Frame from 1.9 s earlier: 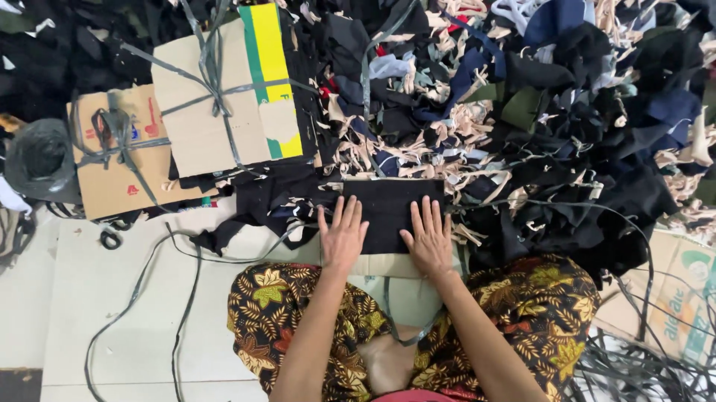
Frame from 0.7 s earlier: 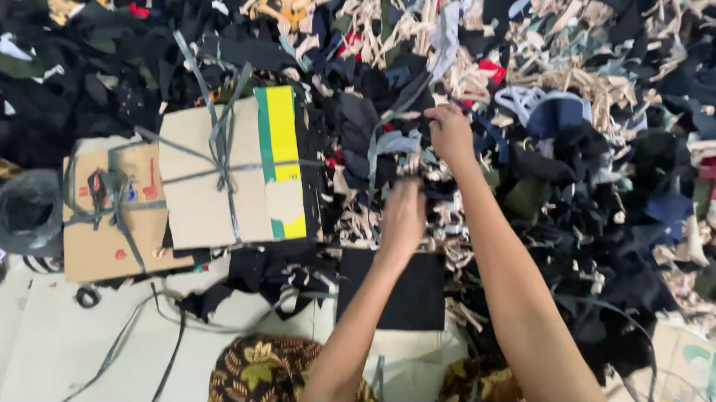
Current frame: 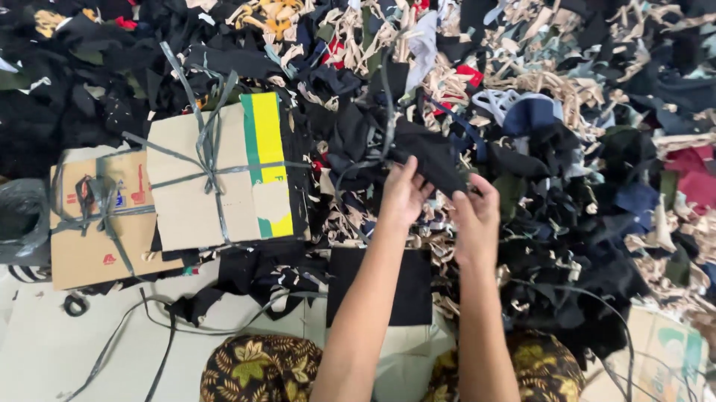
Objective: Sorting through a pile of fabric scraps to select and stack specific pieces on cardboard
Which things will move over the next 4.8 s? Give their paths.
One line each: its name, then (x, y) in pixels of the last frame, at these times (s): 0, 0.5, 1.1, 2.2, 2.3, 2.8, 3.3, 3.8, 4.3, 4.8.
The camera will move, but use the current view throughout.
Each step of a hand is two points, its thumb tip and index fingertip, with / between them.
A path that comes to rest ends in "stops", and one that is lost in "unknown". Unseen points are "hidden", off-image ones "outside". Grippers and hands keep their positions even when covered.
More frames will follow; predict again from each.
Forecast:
black fabric piece: (431, 156) (424, 252) (523, 206) (381, 342) (386, 335) (399, 298) (388, 309) (386, 315) (387, 317) (383, 303)
left hand: (411, 152)/(409, 160) (409, 235)/(404, 223) (522, 196)/(537, 174) (425, 351)/(430, 338) (439, 337)/(441, 312) (325, 320)/(366, 332) (335, 326)/(333, 325) (334, 348)/(311, 316) (337, 348)/(335, 315) (377, 308)/(372, 289)
right hand: (460, 194)/(474, 178) (453, 304)/(464, 268) (561, 205)/(579, 180) (419, 394)/(409, 331) (413, 360)/(406, 337) (451, 293)/(442, 301) (425, 343)/(432, 324) (445, 336)/(456, 325) (447, 340)/(435, 321) (397, 299)/(384, 280)

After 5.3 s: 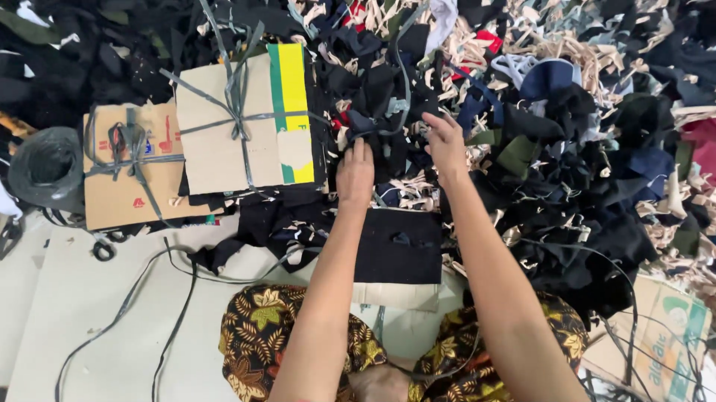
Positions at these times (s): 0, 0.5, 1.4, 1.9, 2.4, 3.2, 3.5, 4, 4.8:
black fabric piece: (423, 106) (426, 133) (407, 238) (400, 278) (399, 282) (390, 281) stops
left hand: (363, 154)/(365, 144) (359, 148)/(354, 132) (373, 225)/(371, 214) (376, 266)/(371, 257) (363, 273)/(358, 239) (345, 277)/(350, 247) (352, 276)/(354, 257) (356, 277)/(356, 259) (354, 265)/(356, 256)
right hand: (432, 134)/(427, 116) (440, 167)/(447, 165) (456, 245)/(462, 218) (452, 247)/(432, 244) (442, 270)/(441, 235) (430, 282)/(427, 250) (426, 278)/(425, 251) (414, 265)/(419, 243) (419, 265)/(412, 259)

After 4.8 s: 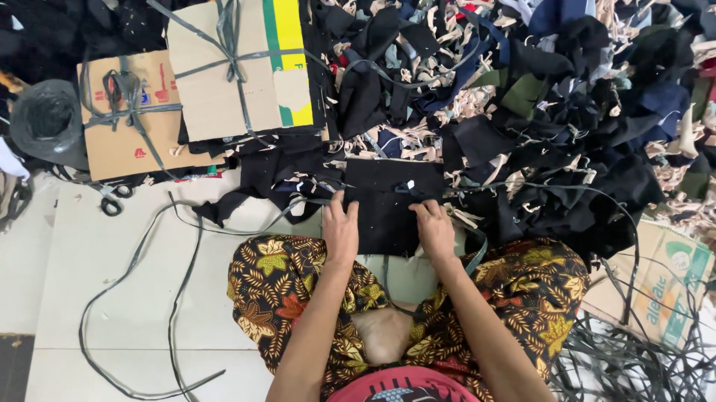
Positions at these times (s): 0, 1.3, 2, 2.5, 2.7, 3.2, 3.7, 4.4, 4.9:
black fabric piece: (387, 226) (369, 218) stops
small black fabric scrap: hidden (488, 187) (456, 198) (444, 207) (450, 203) (443, 215) (435, 219) stops
left hand: (354, 214)/(355, 205) (479, 204)/(476, 180) (454, 203)/(455, 192) (438, 195)/(443, 192) (446, 209)/(446, 193) (433, 206)/(442, 193) (432, 198)/(433, 184) (436, 195)/(434, 178) (428, 206)/(422, 191)
right hand: (419, 214)/(412, 208) (495, 168)/(490, 149) (448, 196)/(443, 182) (447, 213)/(438, 191) (461, 231)/(448, 202) (445, 224)/(437, 214) (439, 226)/(446, 223) (432, 243)/(438, 252) (432, 243)/(442, 249)

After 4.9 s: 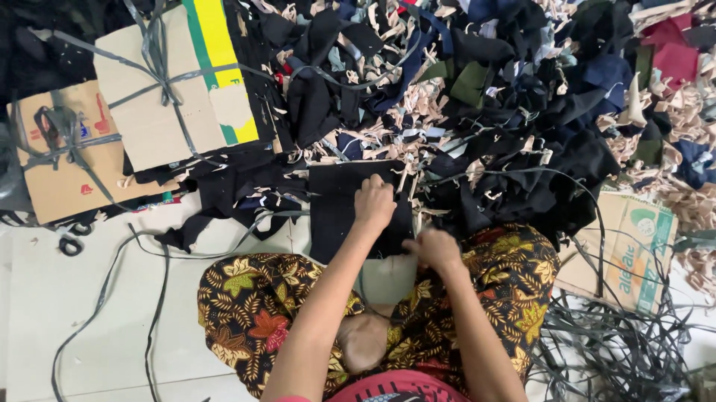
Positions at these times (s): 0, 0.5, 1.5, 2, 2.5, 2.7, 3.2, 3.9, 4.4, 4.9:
bunch of beige fabric shreds: (423, 103) (423, 103) (423, 103) (423, 103) (423, 103) (423, 103) (411, 121) (410, 31) (377, 143) (368, 210)
long olive green fabric strip: hidden hidden hidden hidden hidden hidden hidden hidden (378, 115) (426, 127)
left hand: (396, 204)/(389, 190) (414, 213)/(411, 191) (383, 177)/(379, 165) (403, 187)/(400, 181) (375, 199)/(374, 188) (385, 171)/(384, 160) (393, 138)/(397, 126) (402, 73)/(383, 18) (380, 155)/(376, 115) (372, 228)/(353, 191)
right hand: (405, 241)/(416, 245) (408, 144)/(402, 141) (414, 170)/(403, 164) (469, 120)/(463, 110) (483, 123)/(468, 105) (408, 152)/(401, 141) (424, 127)/(418, 117) (437, 26)/(421, 5) (395, 143)/(373, 127) (385, 219)/(366, 200)

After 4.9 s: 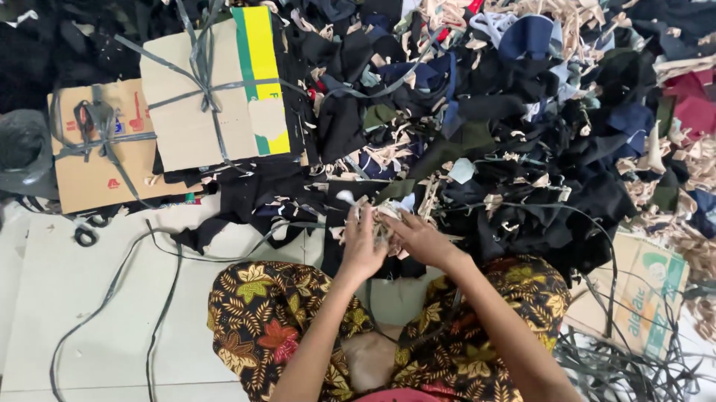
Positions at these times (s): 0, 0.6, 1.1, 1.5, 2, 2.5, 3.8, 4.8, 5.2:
bunch of beige fabric shreds: (386, 229) (375, 228) (387, 224) (384, 224) (382, 224) (383, 222) (383, 221) (381, 222) (374, 221)
long olive green fabric strip: (447, 154) (420, 167) (450, 149) (487, 97) (485, 105) stops
left hand: (387, 247)/(371, 209) (405, 248)/(393, 214) (382, 206)/(375, 194) (388, 213)/(373, 190) (363, 220)/(361, 210) (366, 214)/(364, 203) (386, 215)/(378, 184) (366, 232)/(355, 214) (410, 256)/(407, 231)
right hand: (400, 239)/(383, 219) (445, 129)/(449, 129) (405, 184)/(400, 173) (518, 83)/(524, 76) (393, 220)/(393, 202) (399, 220)/(399, 211) (392, 205)/(390, 191) (412, 235)/(405, 227) (438, 189)/(432, 184)

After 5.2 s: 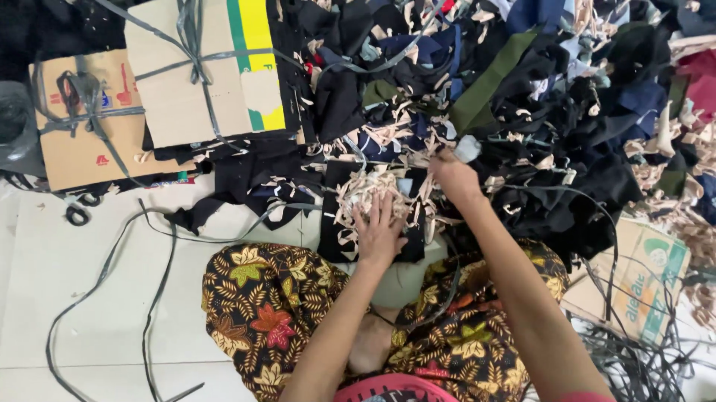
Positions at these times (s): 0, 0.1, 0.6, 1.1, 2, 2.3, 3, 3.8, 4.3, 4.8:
bunch of beige fabric shreds: (373, 203) (372, 204) (371, 201) (370, 200) (381, 209) (376, 210) (373, 208) (386, 217) stops
thin beige fabric strip: hidden hidden hidden hidden hidden hidden hidden (393, 127) (394, 139) (401, 192)
left hand: (409, 240)/(406, 214) (404, 242)/(404, 219) (407, 240)/(405, 213) (386, 233)/(384, 231) (353, 208)/(345, 202) (353, 224)/(352, 223) (353, 233)/(340, 221) (378, 158)/(375, 142) (366, 130)/(394, 138) (368, 131)/(377, 133)
right hand: (439, 172)/(433, 167) (445, 166)/(443, 160) (436, 188)/(430, 188) (392, 207)/(383, 201) (438, 222)/(439, 215) (403, 228)/(406, 212) (394, 232)/(403, 224) (393, 147)/(386, 136) (406, 158)/(408, 150) (426, 233)/(420, 222)

